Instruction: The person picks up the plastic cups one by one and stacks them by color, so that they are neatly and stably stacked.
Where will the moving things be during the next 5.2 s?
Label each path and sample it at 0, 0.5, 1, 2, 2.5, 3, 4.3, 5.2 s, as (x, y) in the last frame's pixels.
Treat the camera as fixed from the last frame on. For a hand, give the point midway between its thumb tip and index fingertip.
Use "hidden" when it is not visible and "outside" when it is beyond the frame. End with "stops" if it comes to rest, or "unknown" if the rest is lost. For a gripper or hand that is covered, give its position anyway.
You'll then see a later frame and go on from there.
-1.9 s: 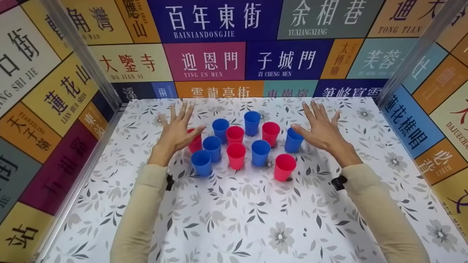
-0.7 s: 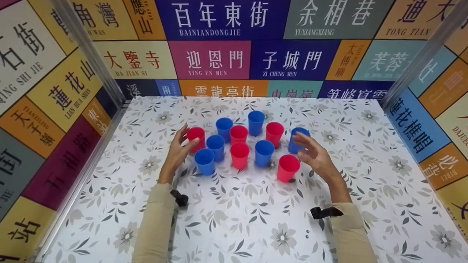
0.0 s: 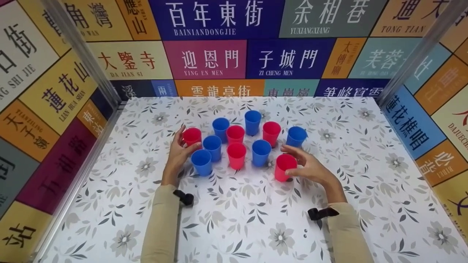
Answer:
red plastic cup: (285, 167) (285, 167) (285, 164) (268, 154) (257, 147) (248, 127) (199, 118) (193, 130)
right hand: (288, 155) (287, 160) (289, 158) (270, 148) (260, 141) (249, 121) (202, 107) (195, 119)

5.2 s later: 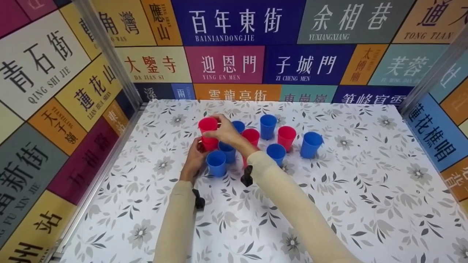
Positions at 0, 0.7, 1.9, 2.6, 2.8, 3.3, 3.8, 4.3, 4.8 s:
red plastic cup: (246, 161) (246, 161) (246, 161) (251, 158) (251, 159) (251, 158) (245, 151) (241, 145) (234, 137)
right hand: (212, 122) (219, 122) (251, 144) (254, 150) (254, 151) (253, 147) (249, 140) (243, 133) (237, 123)

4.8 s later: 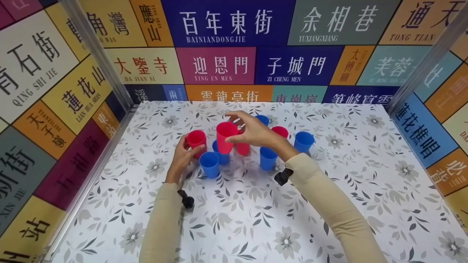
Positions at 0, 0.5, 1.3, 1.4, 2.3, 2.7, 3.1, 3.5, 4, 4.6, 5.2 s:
red plastic cup: (227, 137) (221, 125) (203, 121) (200, 123) (196, 137) stops
right hand: (229, 124) (224, 111) (206, 108) (204, 108) (200, 120) (209, 121) (231, 117) (243, 122) (249, 128) (246, 132) (246, 133)

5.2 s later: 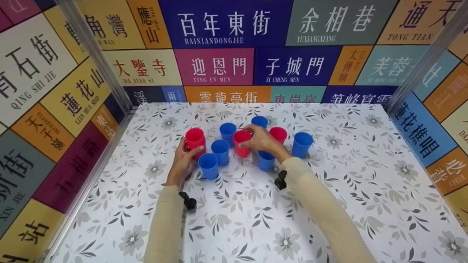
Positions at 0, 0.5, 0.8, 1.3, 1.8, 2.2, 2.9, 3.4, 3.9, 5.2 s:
red plastic cup: (242, 143) (240, 135) (236, 129) (224, 121) (213, 119) (203, 119) (195, 123) (194, 135) stops
right hand: (245, 134) (243, 126) (239, 120) (227, 112) (216, 109) (206, 109) (197, 114) (198, 119) (209, 113) (272, 113)

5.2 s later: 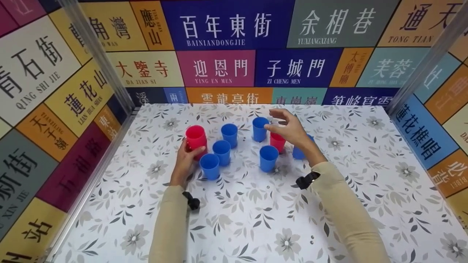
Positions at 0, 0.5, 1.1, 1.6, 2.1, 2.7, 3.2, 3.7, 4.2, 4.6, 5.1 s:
red plastic cup: (278, 141) (278, 141) (278, 141) (279, 139) (278, 139) (281, 128) (268, 118) (247, 114) (232, 115) (219, 114) (204, 115)
right hand: (273, 115) (281, 120) (282, 127) (282, 132) (283, 132) (284, 120) (272, 109) (251, 105) (235, 105) (221, 106) (207, 107)

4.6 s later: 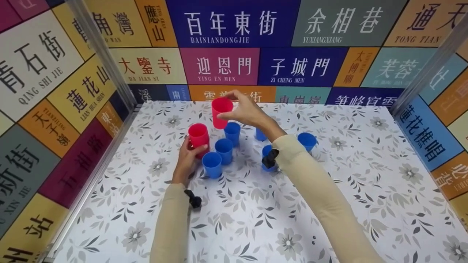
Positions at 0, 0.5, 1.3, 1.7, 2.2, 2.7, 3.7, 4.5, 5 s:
red plastic cup: (222, 113) (208, 114) (196, 121) (198, 132) stops
right hand: (225, 104) (210, 105) (199, 112) (201, 118) (215, 113) (246, 120) (308, 128) (309, 133) (309, 133)

